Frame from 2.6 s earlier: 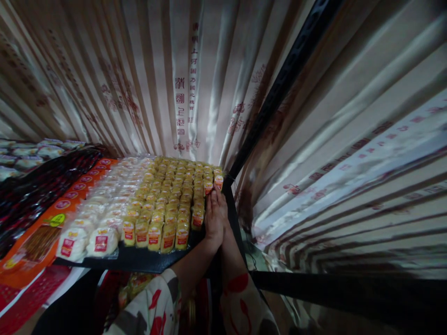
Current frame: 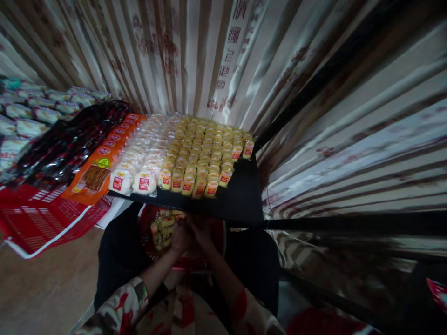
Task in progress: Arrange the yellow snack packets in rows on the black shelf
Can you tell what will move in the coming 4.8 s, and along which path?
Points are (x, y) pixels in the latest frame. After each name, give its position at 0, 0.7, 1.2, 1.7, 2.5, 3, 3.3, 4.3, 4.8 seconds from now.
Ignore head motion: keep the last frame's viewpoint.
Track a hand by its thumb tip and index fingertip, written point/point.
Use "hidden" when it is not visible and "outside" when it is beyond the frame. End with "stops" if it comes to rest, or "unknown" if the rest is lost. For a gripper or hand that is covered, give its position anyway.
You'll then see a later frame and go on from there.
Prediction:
yellow snack packet: hidden (215, 223) (246, 195) (243, 162) (237, 157) stops
left hand: (186, 230)/(187, 221) (214, 234)/(213, 217) (241, 215)/(239, 200) (247, 182)/(238, 173) (243, 175)/(239, 165) (247, 187)/(244, 178) (242, 231)/(242, 214) (168, 227)/(168, 221) (168, 228)/(175, 222)
right hand: (191, 221)/(188, 217) (218, 241)/(214, 230) (246, 203)/(246, 197) (245, 169)/(244, 163) (237, 166)/(236, 161) (246, 176)/(244, 170) (238, 213)/(232, 205) unknown

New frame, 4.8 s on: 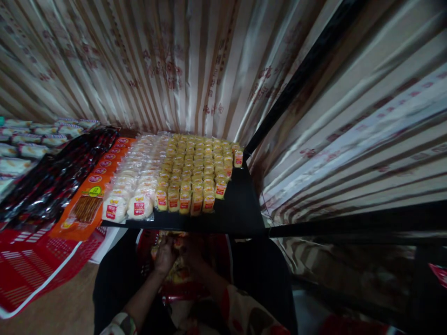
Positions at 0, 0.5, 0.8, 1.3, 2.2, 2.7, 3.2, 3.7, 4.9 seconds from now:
yellow snack packet: hidden (190, 260) (216, 259) (237, 237) (237, 183) (230, 177) stops
left hand: (170, 251)/(176, 244) (186, 263)/(197, 265) (207, 257)/(219, 250) (225, 249)/(231, 238) (241, 201)/(237, 190) (239, 195)/(232, 184) (239, 194)/(231, 183) (243, 203)/(238, 191) (180, 244)/(180, 241)

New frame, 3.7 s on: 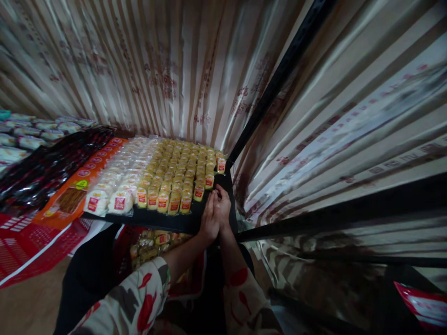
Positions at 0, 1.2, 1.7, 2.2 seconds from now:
left hand: (216, 205)/(215, 195) (157, 243)/(159, 241) (156, 245)/(159, 246) (156, 246)/(162, 239)
right hand: (216, 193)/(217, 187) (165, 247)/(161, 242) unknown

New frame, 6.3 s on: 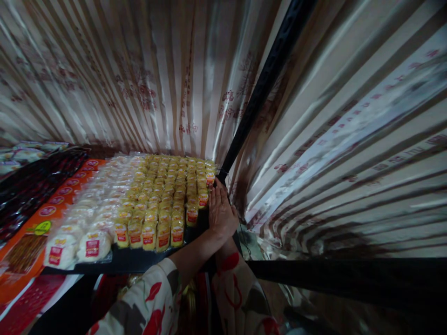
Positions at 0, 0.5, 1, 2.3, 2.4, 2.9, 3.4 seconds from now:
yellow snack packet: hidden hidden hidden hidden hidden (160, 325) (181, 298)

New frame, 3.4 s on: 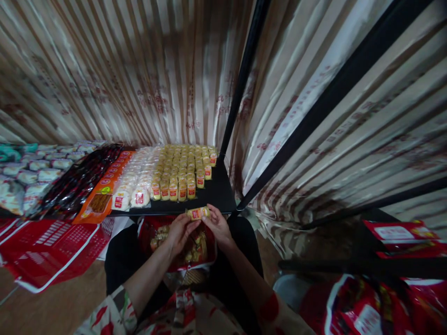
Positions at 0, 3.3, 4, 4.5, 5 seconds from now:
yellow snack packet: (198, 213) (213, 162) stops
left hand: (191, 217)/(190, 214) (214, 192)/(215, 190) (183, 240)/(187, 239) unknown
right hand: (204, 216)/(207, 206) (218, 185)/(216, 183) (190, 235)/(185, 231) (181, 245)/(176, 247) (180, 240)/(175, 239)

